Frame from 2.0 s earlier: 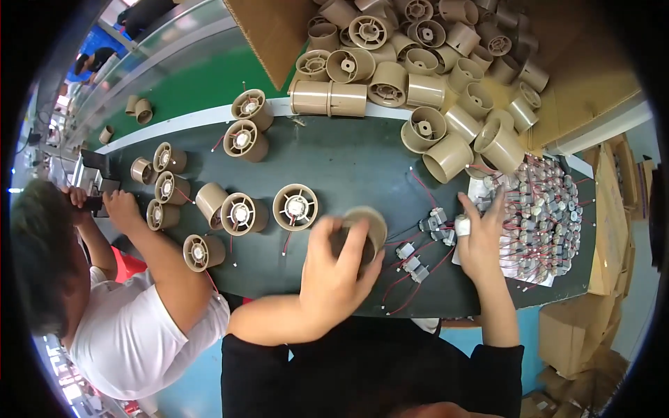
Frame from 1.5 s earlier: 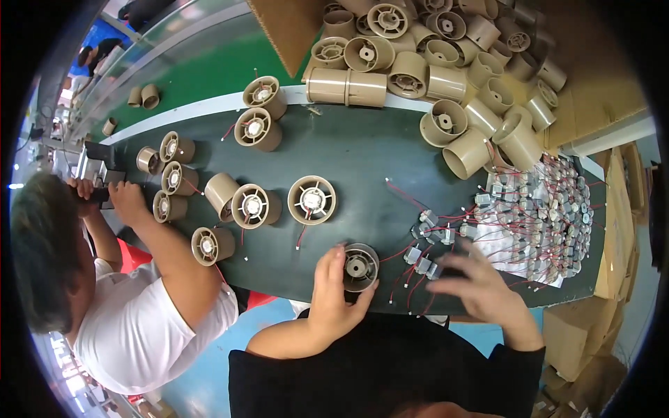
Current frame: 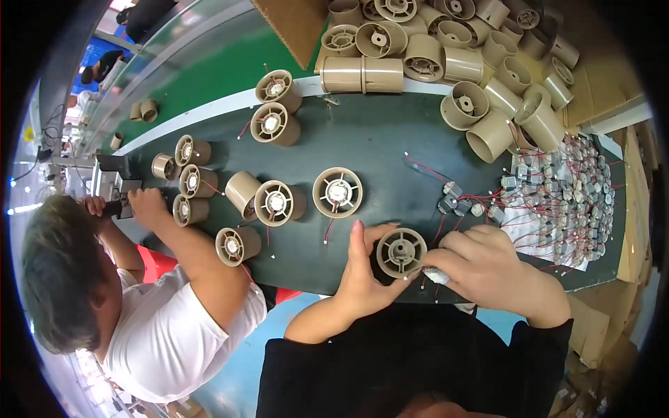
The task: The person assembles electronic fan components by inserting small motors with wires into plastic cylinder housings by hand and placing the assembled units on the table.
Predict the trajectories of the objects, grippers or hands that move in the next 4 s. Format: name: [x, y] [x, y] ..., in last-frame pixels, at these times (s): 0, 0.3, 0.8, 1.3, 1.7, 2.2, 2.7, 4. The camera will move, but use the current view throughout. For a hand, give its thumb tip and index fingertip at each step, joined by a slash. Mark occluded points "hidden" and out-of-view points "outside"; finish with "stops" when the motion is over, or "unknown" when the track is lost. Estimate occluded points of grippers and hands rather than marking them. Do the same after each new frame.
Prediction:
beige cylinder housing: [400, 254] [399, 263] [400, 255] [401, 234] [404, 225] [408, 236] [411, 234] [396, 244]
small motor with red wires: hidden hidden [424, 259] [426, 243] [432, 234] [440, 223] hidden [406, 248]
left hand: [411, 274]/[351, 220] [405, 285]/[374, 227] [398, 280]/[385, 257] [407, 277]/[378, 223] [412, 251]/[389, 206] [409, 249]/[396, 220] [396, 266]/[393, 239] [379, 270]/[366, 245]
right hand: [443, 280]/[431, 263] [433, 278]/[417, 264] [418, 268]/[418, 255] [416, 251]/[419, 239] [418, 236]/[419, 228] [426, 237]/[428, 226] [411, 259]/[413, 246] [422, 260]/[397, 241]

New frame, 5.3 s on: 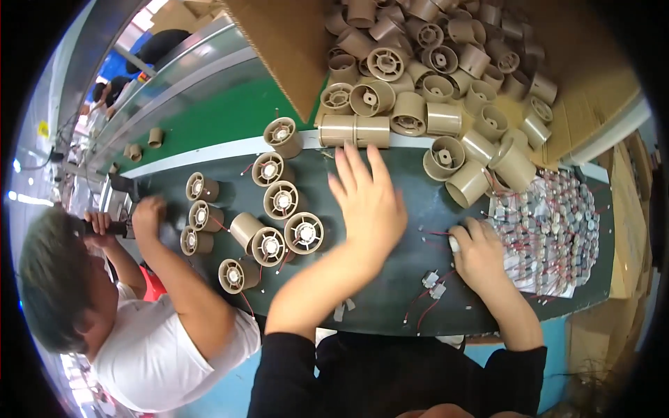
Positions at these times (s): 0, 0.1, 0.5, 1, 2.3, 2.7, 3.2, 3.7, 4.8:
beige cylinder housing: [373, 132] [372, 129] [395, 187] [359, 287] [399, 299] [409, 300] [400, 300] [396, 305] [315, 269]
small motor with red wires: hidden hidden [524, 241] [467, 289] [412, 300] [416, 303] [422, 306] [401, 303] [317, 269]
left hand: [391, 196]/[366, 149] [375, 169]/[361, 123] [394, 205]/[391, 167] [385, 302]/[338, 263] [387, 321]/[380, 296] [388, 317]/[385, 311] [385, 321]/[384, 316] [382, 323]/[380, 314] [365, 129]/[304, 121]
right hand: [454, 250]/[452, 229] [464, 251]/[460, 236] [521, 244]/[518, 227] [439, 296]/[441, 284] [405, 308]/[409, 300] [418, 316]/[411, 301] [425, 324]/[407, 311] [411, 316]/[400, 297] [469, 281]/[471, 263]

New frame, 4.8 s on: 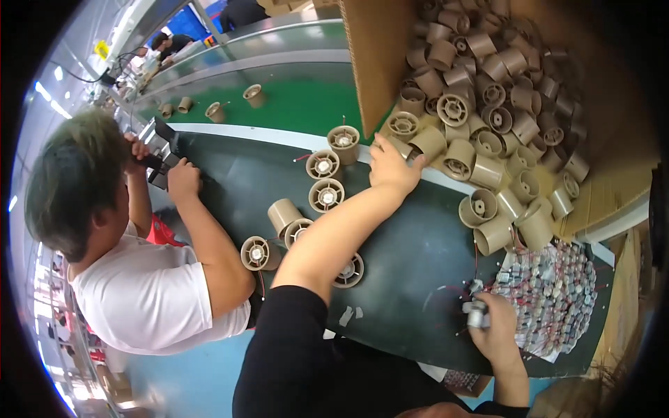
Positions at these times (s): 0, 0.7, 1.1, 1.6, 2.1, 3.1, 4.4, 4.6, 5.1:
beige cylinder housing: [397, 149] [400, 311] [403, 314] [408, 313] [403, 308] [375, 294] [374, 278] stops
beige cylinder housing: [493, 235] [493, 235] [493, 235] [493, 235] [493, 235] [493, 235] [403, 316] [407, 320] [400, 326]
small motor with red wires: [473, 307] [471, 306] [452, 310] [429, 314] [410, 307] [374, 294] [374, 278] stops
small motor with red wires: hidden hidden hidden hidden hidden hidden [445, 314] [427, 321] hidden
left hand: [421, 161]/[370, 136] [404, 346]/[402, 313] [402, 333]/[394, 291] [393, 333]/[391, 320] [381, 341]/[380, 338] [377, 313]/[360, 279] [404, 341]/[388, 300] [403, 346]/[396, 303] [394, 350]/[396, 307]
right hand: [471, 318]/[478, 302] [458, 308]/[462, 290] [434, 326]/[431, 314] [421, 321]/[421, 310] [425, 331]/[415, 305] [452, 314]/[457, 292] [433, 323]/[437, 312] [413, 337]/[416, 320] [414, 345]/[414, 332]

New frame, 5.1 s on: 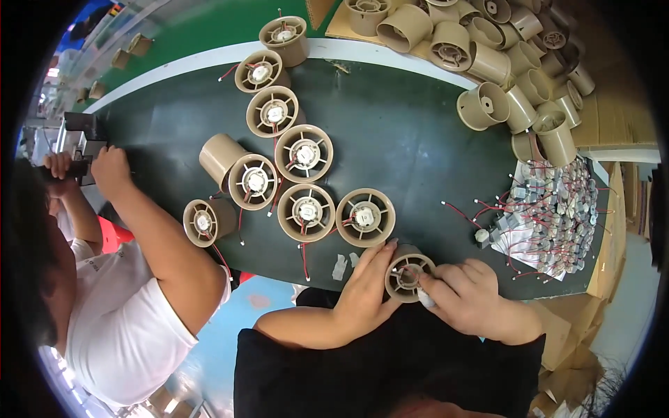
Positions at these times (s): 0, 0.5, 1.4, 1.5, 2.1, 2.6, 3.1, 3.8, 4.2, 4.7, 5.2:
beige cylinder housing: [365, 217] [365, 217] [365, 217] [365, 217] [365, 217] [278, 161] [274, 162] hidden hidden hidden hidden
beige cylinder housing: [410, 275] [414, 271] [426, 272] [422, 275] [420, 270] [335, 139] [315, 111] [315, 111] [315, 111] hidden hidden
beige cylinder housing: [483, 106] [483, 106] [483, 106] [483, 106] [483, 106] [483, 106] [457, 111] [409, 182] [445, 105] [414, 234] [417, 235]
small motor with red wires: hidden hidden hidden hidden hidden [336, 141] [315, 110] [315, 110] [315, 110] hidden hidden
small motor with red wires: hidden hidden hidden hidden hidden hidden [543, 251] [510, 242] [535, 233] [510, 243] [486, 239]
left hand: [401, 292]/[396, 244] [404, 299]/[393, 252] [391, 292]/[392, 289] [392, 292]/[393, 288] [415, 297]/[415, 268] [351, 169]/[336, 144] [465, 133]/[457, 113] [426, 216]/[367, 160] [468, 131]/[426, 103] [380, 262]/[407, 234] [417, 251]/[403, 209]
right hand: [429, 292]/[428, 278] [429, 296]/[427, 284] [452, 286]/[437, 266] [447, 294]/[432, 276] [428, 282]/[426, 250] [467, 230]/[471, 214] [541, 246]/[542, 237] [475, 237]/[480, 228] [506, 217]/[513, 204] [480, 241]/[483, 232] [468, 257]/[455, 244]

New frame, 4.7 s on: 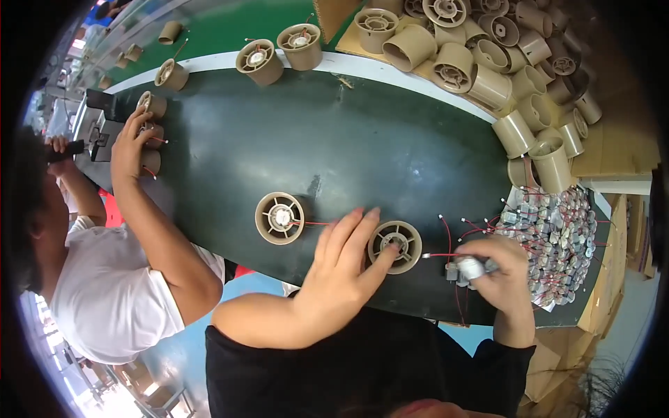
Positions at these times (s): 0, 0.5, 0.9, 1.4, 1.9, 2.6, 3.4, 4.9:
beige cylinder housing: [394, 247] [398, 249] [397, 261] [393, 243] [374, 236] [370, 236] [297, 177] [297, 177]
beige cylinder housing: [491, 87] [491, 87] [491, 87] [491, 87] [491, 87] [491, 87] [491, 87] [413, 235]
small motor with red wires: [487, 265] [462, 259] [441, 254] [415, 248] [396, 243] [370, 237] [298, 178] [298, 178]
left hand: [360, 271]/[388, 247] [400, 266]/[389, 223] [388, 282]/[403, 230] [383, 267]/[377, 243] [367, 272]/[365, 267] [362, 253]/[347, 215] [404, 183]/[395, 131] [417, 266]/[394, 206]
right hand: [461, 262]/[464, 253] [448, 277]/[435, 262] [439, 282]/[430, 272] [410, 256]/[416, 249] [414, 270]/[393, 249] [386, 270]/[359, 251] [443, 274]/[447, 259] [442, 254]/[431, 239]

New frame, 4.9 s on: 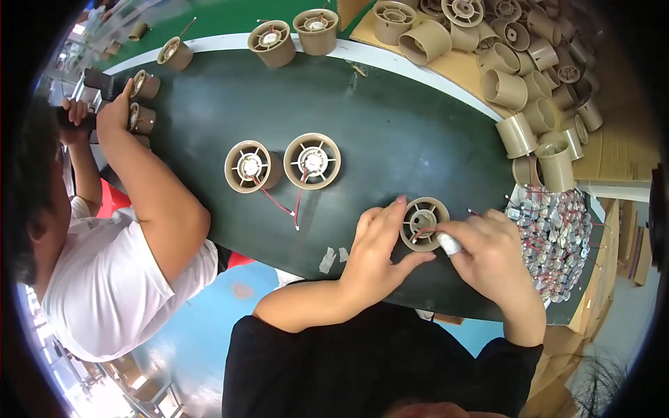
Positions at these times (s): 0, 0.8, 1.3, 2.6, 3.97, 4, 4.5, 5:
beige cylinder housing: [424, 225] [451, 217] [422, 224] [361, 147] stops
beige cylinder housing: [516, 136] [516, 136] [516, 136] [464, 188] [423, 222] [423, 222] [423, 222] [441, 221]
small motor with red wires: hidden hidden [437, 233] [360, 148] stops
small motor with red wires: hidden hidden hidden [473, 235] [446, 294] [443, 295] [458, 313] [486, 258]
left hand: [423, 257]/[405, 195] [413, 254]/[409, 251] [395, 245]/[393, 239] [469, 188]/[452, 152] [429, 299]/[430, 288] [427, 296]/[428, 285] [448, 312]/[452, 287] [441, 242]/[428, 165]
right hand: [451, 245]/[442, 229] [476, 247]/[471, 217] [456, 252]/[439, 224] [475, 255]/[482, 223] [455, 297]/[444, 282] [457, 297]/[445, 281] [446, 312]/[447, 301] [473, 255]/[467, 238]

